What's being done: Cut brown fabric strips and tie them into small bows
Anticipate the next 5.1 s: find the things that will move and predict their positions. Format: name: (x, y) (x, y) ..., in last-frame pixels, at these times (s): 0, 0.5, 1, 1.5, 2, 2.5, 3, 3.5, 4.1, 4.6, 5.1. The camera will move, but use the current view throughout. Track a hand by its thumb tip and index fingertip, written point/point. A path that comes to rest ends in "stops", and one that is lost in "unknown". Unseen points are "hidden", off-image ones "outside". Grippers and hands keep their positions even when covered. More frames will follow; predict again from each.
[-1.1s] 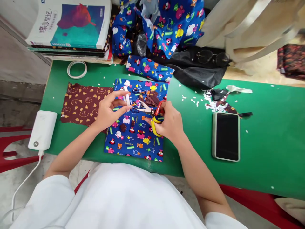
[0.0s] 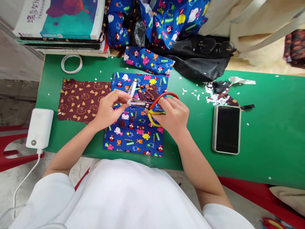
red and yellow handled scissors: (152, 107) (152, 106) (152, 106) (150, 115) (152, 115) stops
white tape roll: (132, 92) (132, 93) (118, 84) (97, 83) stops
left hand: (129, 105)/(130, 100) (130, 105)/(132, 101) (116, 92)/(119, 94) (113, 90)/(115, 91) (122, 96)/(123, 96) (115, 87)/(110, 86) (116, 88)/(111, 87) (120, 89)/(113, 88) (118, 90)/(113, 89) (117, 91)/(115, 90) (130, 103)/(128, 100)
right hand: (150, 107)/(155, 108) (152, 106)/(158, 111) (155, 108)/(159, 110) (159, 119)/(157, 113) (228, 144)/(236, 138) (228, 145)/(236, 138) (226, 145)/(235, 138) (227, 145)/(236, 139) (226, 145)/(235, 138) (241, 144)/(245, 137) (164, 98)/(162, 95)

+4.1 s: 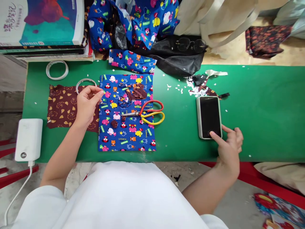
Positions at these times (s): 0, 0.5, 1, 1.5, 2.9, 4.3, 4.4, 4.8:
small brown fabric strip: hidden hidden hidden (141, 94) (137, 95) (129, 104) stops
left hand: (106, 92)/(101, 92) (105, 94)/(103, 93) (119, 104)/(117, 102) (122, 105)/(119, 104) (124, 107)/(121, 105) (128, 104)/(125, 103) stops
right hand: (210, 132)/(218, 125) (222, 130)/(225, 123) (150, 96)/(149, 93) (142, 94)/(142, 91) (140, 97)/(140, 99) (133, 108)/(129, 107) (132, 108)/(128, 107) (131, 110)/(127, 110)

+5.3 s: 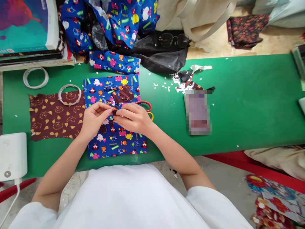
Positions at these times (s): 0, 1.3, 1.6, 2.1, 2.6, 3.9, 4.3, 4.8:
small brown fabric strip: (114, 111) (117, 115) (117, 114) (118, 112) (117, 114) (116, 115) (116, 115) (118, 117)
left hand: (112, 110)/(110, 109) (115, 114)/(114, 113) (114, 114)/(114, 113) (115, 114)/(115, 114) (115, 114)/(115, 112) (113, 114)/(113, 114) (113, 114)/(113, 114) (116, 115)/(116, 112)
right hand: (115, 120)/(116, 120) (119, 110)/(118, 113) (119, 111)/(118, 112) (120, 110)/(119, 111) (118, 113)/(117, 114) stops

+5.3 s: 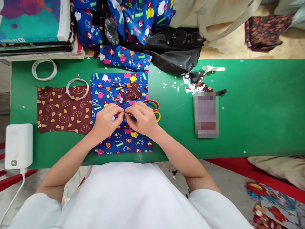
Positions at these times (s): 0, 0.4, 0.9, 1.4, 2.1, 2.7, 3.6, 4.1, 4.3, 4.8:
right hand: (126, 112)/(126, 116) (127, 115)/(131, 122) (126, 115)/(130, 123) (127, 113)/(126, 117) (128, 114)/(126, 118) (127, 116)/(124, 119) (127, 115)/(125, 119) (128, 116)/(126, 120) (128, 116)/(127, 121) (128, 116)/(128, 122)

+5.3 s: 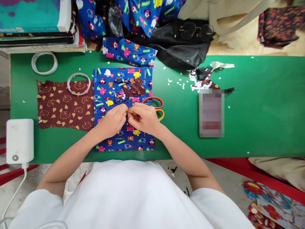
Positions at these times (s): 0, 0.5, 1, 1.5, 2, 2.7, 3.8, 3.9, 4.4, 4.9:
left hand: (125, 113)/(126, 117) (127, 114)/(125, 119) (126, 110)/(125, 116) (130, 113)/(130, 117) (128, 110)/(129, 113) (122, 114)/(129, 113) (131, 115)/(133, 114) (130, 115)/(133, 114) (132, 115)/(134, 115) (131, 116)/(136, 117)
right hand: (130, 113)/(131, 119) (130, 114)/(132, 120) (132, 113)/(133, 118) (135, 106)/(134, 109) (131, 109)/(131, 113) (178, 80)/(177, 82) (133, 106)/(129, 110) (131, 107)/(129, 110) (132, 105)/(129, 105) (131, 106)/(130, 106)

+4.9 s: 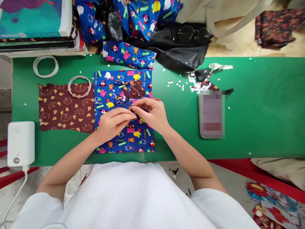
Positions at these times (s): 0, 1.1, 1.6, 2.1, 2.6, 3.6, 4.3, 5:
red and yellow handled scissors: (146, 111) (146, 111) (146, 111) (146, 111) (146, 111) (139, 114) (139, 112) (141, 106)
white tape roll: (80, 87) (80, 87) (80, 87) (80, 87) (80, 87) (79, 87) (80, 88) (107, 90)
small brown fabric strip: (134, 113) (130, 110) (129, 111) (129, 113) (130, 122) (130, 125) stops
left hand: (131, 118)/(136, 119) (127, 110)/(126, 110) (127, 111)/(125, 109) (128, 112)/(127, 113) (129, 119)/(128, 122) (94, 97)/(97, 90) (88, 97)/(88, 94) (115, 101)/(113, 93)
right hand: (131, 108)/(131, 108) (131, 109)/(128, 109) (131, 110)/(128, 111) (130, 111)/(131, 114) (136, 105)/(135, 108) (151, 115)/(146, 111) (151, 113)/(146, 109) (144, 107)/(150, 101)

